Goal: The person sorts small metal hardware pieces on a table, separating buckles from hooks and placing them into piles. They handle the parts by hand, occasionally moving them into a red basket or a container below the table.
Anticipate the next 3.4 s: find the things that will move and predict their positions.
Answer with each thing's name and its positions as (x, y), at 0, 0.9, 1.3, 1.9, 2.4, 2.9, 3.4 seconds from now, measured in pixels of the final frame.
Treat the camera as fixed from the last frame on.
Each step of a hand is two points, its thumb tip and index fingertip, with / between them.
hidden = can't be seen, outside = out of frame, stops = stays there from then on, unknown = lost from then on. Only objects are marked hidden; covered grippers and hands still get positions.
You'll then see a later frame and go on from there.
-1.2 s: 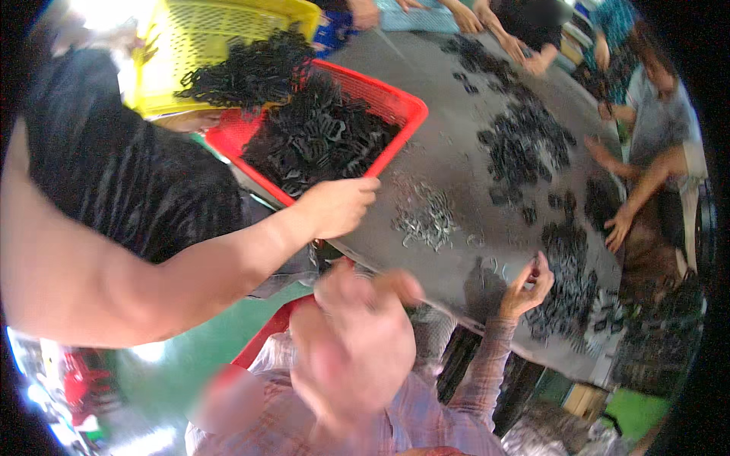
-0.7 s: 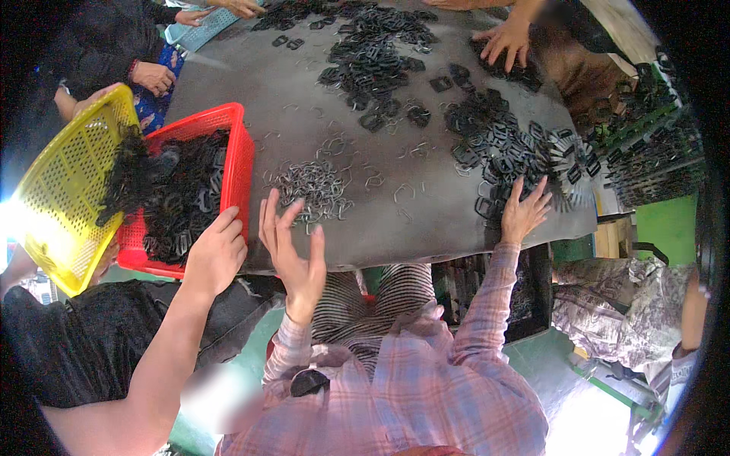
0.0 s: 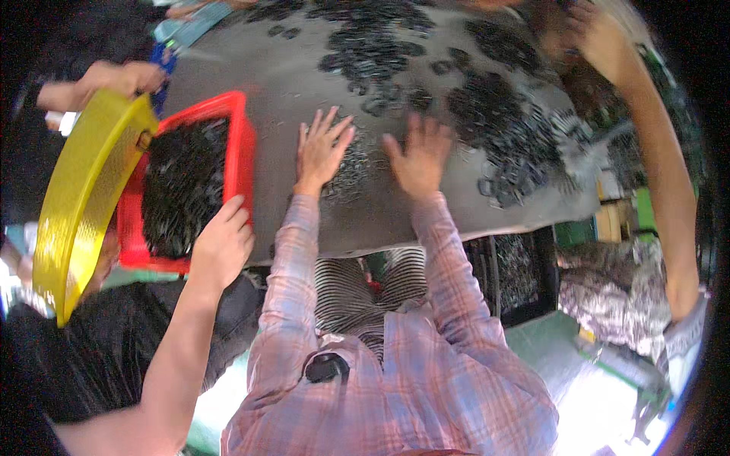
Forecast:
pile of black buckles: (502, 139) (471, 90) (471, 80) (496, 119) (498, 130) (514, 126) (514, 126)
left hand: (350, 135)/(345, 116) (332, 126)/(329, 112) (478, 128)/(469, 95) (480, 120)/(468, 88) (489, 97)/(484, 79) (345, 113)/(342, 98) (302, 114)/(301, 105)
right hand: (389, 143)/(418, 117) (466, 84)/(498, 83) (477, 62)/(486, 53) (486, 101)/(485, 89) (489, 91)/(484, 77) (452, 123)/(448, 99) (416, 95)/(420, 79)

